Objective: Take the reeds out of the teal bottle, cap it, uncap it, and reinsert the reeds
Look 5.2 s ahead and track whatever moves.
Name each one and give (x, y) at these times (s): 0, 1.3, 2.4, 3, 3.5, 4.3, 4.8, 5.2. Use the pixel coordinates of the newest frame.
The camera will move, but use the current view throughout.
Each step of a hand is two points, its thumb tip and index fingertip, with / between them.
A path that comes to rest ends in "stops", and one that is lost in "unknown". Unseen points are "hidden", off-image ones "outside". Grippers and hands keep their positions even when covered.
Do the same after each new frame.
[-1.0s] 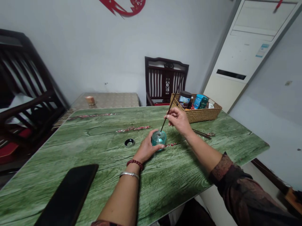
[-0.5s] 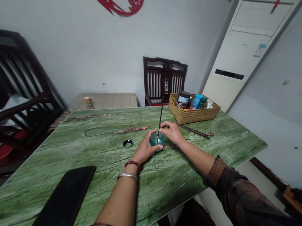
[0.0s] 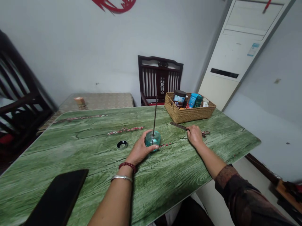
thin dark reed: hidden hidden hidden (183, 132) (188, 119) (157, 116) hidden hidden
right hand: (188, 130)/(186, 129) (167, 111)/(168, 111) (190, 130)/(189, 126) (186, 134)/(185, 133) (185, 119)/(185, 119) (155, 126)/(155, 126) (189, 135)/(186, 132) (187, 138)/(186, 136)

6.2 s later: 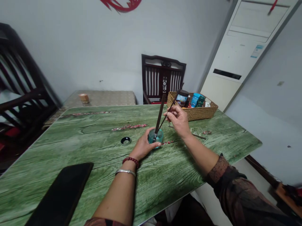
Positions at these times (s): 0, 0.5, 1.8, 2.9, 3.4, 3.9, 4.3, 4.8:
thin dark reed: (170, 107) (155, 114) hidden hidden hidden hidden hidden hidden
thin dark reed: hidden hidden (187, 131) (165, 110) hidden hidden hidden hidden
thin dark reed: hidden hidden hidden (188, 132) (188, 132) (186, 134) (188, 127) (183, 106)
right hand: (167, 112)/(169, 112) (173, 123)/(170, 122) (188, 136)/(187, 136) (158, 121)/(160, 122) (187, 128)/(185, 125) (187, 135)/(187, 134) (188, 127)/(187, 127) (175, 110)/(177, 109)

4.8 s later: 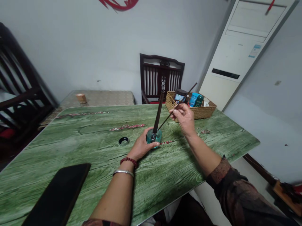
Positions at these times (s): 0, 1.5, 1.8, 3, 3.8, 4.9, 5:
teal glass bottle: (154, 137) (146, 120) (145, 115) (148, 115) (147, 115) (159, 141) (159, 141)
bunch of dark reeds: hidden (150, 97) (150, 97) (150, 97) (150, 97) (170, 109) (182, 100)
left hand: (159, 143)/(154, 129) (149, 122)/(142, 114) (148, 117)/(140, 109) (139, 134)/(133, 124) (152, 114)/(146, 108) (130, 132)/(126, 127) (127, 135)/(121, 127)
right hand: (174, 110)/(175, 109) (167, 133)/(165, 131) (166, 133)/(164, 133) (169, 129)/(166, 119) (165, 122)/(162, 120) (168, 105)/(165, 113) (177, 98)/(174, 105)

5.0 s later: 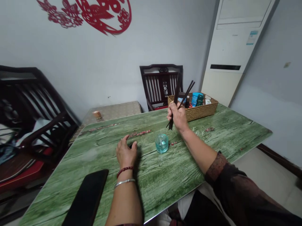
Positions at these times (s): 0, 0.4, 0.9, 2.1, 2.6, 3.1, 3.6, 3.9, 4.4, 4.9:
round ring cap: (130, 144) (137, 145) (139, 137) (163, 134) (163, 135) (163, 135) (162, 135) (162, 135) (161, 136) (160, 136)
bunch of dark reeds: (176, 104) (190, 130) (190, 131) (193, 133) stops
left hand: (136, 141)/(130, 136) (140, 144)/(140, 139) (139, 137)/(138, 132) (162, 140)/(157, 135) (161, 139)/(157, 135) (161, 140)/(157, 129) (163, 140)/(155, 128) (163, 141)/(156, 128) (164, 141)/(156, 128) (162, 140)/(154, 130)
right hand: (170, 103)/(170, 110) (185, 132)/(187, 129) (181, 132)/(182, 128) (158, 152)/(158, 137) stops

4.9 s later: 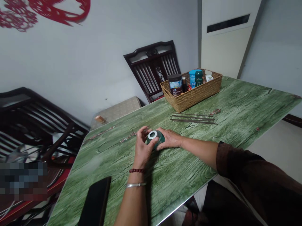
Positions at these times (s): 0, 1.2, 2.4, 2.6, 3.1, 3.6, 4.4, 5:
left hand: (157, 137)/(147, 128) (151, 149)/(144, 160) (153, 137)/(149, 127) (150, 139)/(150, 130) (151, 139)/(152, 129) (152, 139)/(152, 130) (138, 137)/(136, 130) (150, 141)/(142, 129)
right hand: (156, 150)/(154, 133) (168, 137)/(176, 141) (153, 149)/(151, 135) (151, 147)/(150, 135) (154, 146)/(152, 134) (154, 146)/(152, 134) (153, 149)/(150, 134) (152, 149)/(150, 135)

